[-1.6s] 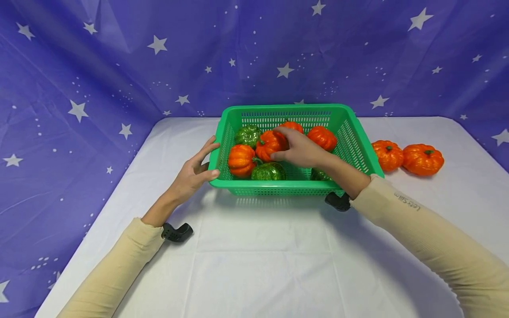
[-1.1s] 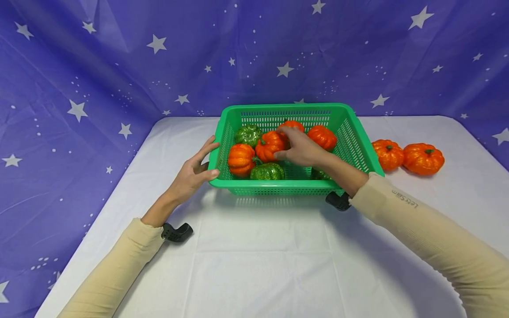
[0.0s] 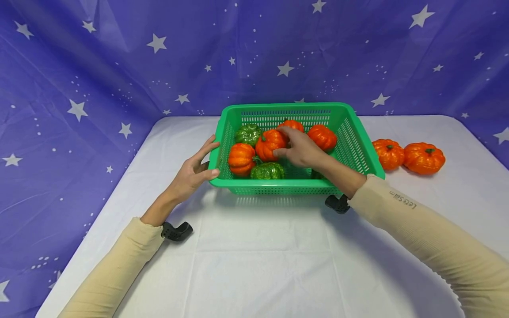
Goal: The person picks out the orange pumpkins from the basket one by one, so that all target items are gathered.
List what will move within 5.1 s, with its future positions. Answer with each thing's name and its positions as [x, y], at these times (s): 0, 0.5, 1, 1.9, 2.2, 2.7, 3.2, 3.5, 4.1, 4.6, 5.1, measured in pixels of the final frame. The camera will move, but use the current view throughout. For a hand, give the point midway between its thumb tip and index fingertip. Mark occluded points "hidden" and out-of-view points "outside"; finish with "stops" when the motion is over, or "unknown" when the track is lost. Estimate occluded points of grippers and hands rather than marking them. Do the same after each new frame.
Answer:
orange pumpkin with green stem: [270, 145] [270, 142] [271, 144] [278, 147] [284, 147] [297, 144] [313, 145] [324, 146] [359, 144] [396, 149] [411, 164]
right hand: [272, 140] [271, 138] [271, 139] [279, 145] [284, 142] [296, 140] [315, 139] [328, 140] [360, 141] [399, 149] [415, 164]

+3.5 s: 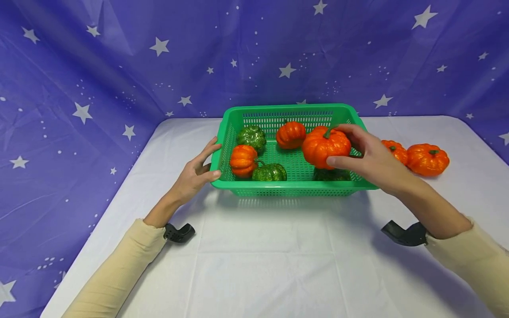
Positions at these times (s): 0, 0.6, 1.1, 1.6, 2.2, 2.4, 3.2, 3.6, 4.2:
orange pumpkin with green stem: [326, 148] [362, 146] [398, 151] [415, 166] [407, 179] [406, 180] [404, 182] stops
right hand: [329, 142] [361, 142] [402, 151] [419, 165] [414, 175] [411, 176] [406, 177] stops

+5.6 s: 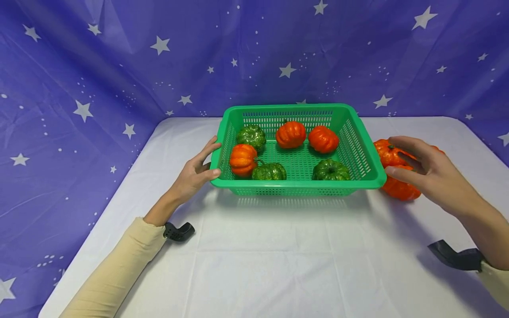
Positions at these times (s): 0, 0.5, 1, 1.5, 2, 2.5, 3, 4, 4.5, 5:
right hand: [386, 156] [343, 154] [308, 153] [268, 153] [241, 148] [231, 149] [233, 156] [235, 156] [236, 148] [237, 144]

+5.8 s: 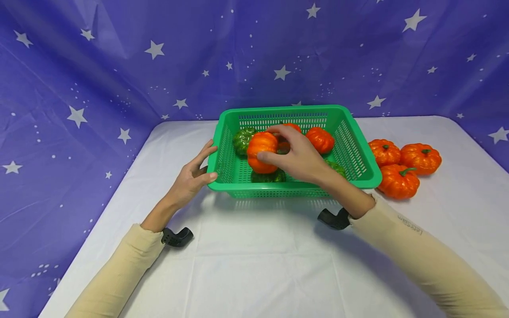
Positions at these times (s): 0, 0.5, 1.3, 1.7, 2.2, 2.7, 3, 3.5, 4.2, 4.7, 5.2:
orange pumpkin with green stem: [262, 153] [270, 155] [290, 155] [305, 155] [318, 157] [328, 158] [337, 158] [350, 160] [411, 161] [443, 163] [454, 172]
right hand: [258, 144] [267, 147] [288, 146] [301, 150] [313, 149] [324, 152] [332, 151] [350, 155] [415, 158] [449, 159] [460, 164]

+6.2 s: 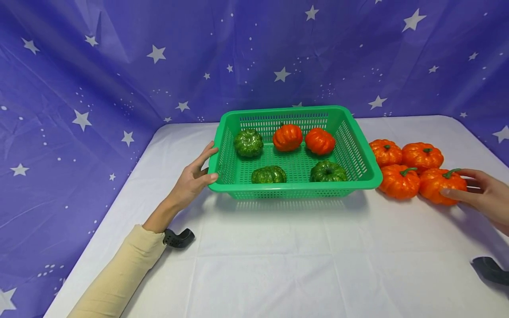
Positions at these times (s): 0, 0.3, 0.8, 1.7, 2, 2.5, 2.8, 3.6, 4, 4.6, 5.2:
right hand: [446, 177] [447, 178] [446, 178] [461, 167] [455, 158] [418, 151] [390, 144] [322, 114] [299, 112] [284, 123] [281, 130]

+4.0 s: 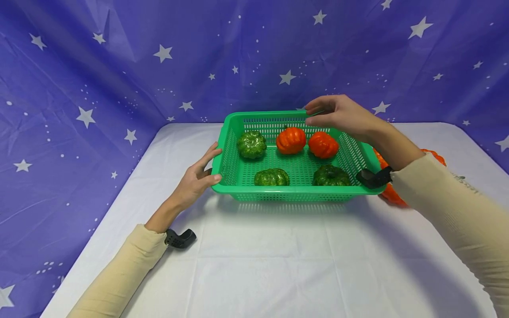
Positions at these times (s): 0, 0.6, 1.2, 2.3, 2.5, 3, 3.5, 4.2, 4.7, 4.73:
orange pumpkin with green stem: [291, 140] [291, 140] [290, 141] [288, 142] [287, 142] [283, 141] [284, 135] [293, 134] [302, 138] [302, 138]
right hand: [304, 116] [288, 125] [285, 132] [287, 135] [286, 135] [281, 135] [286, 129] [293, 129] [301, 136] [301, 137]

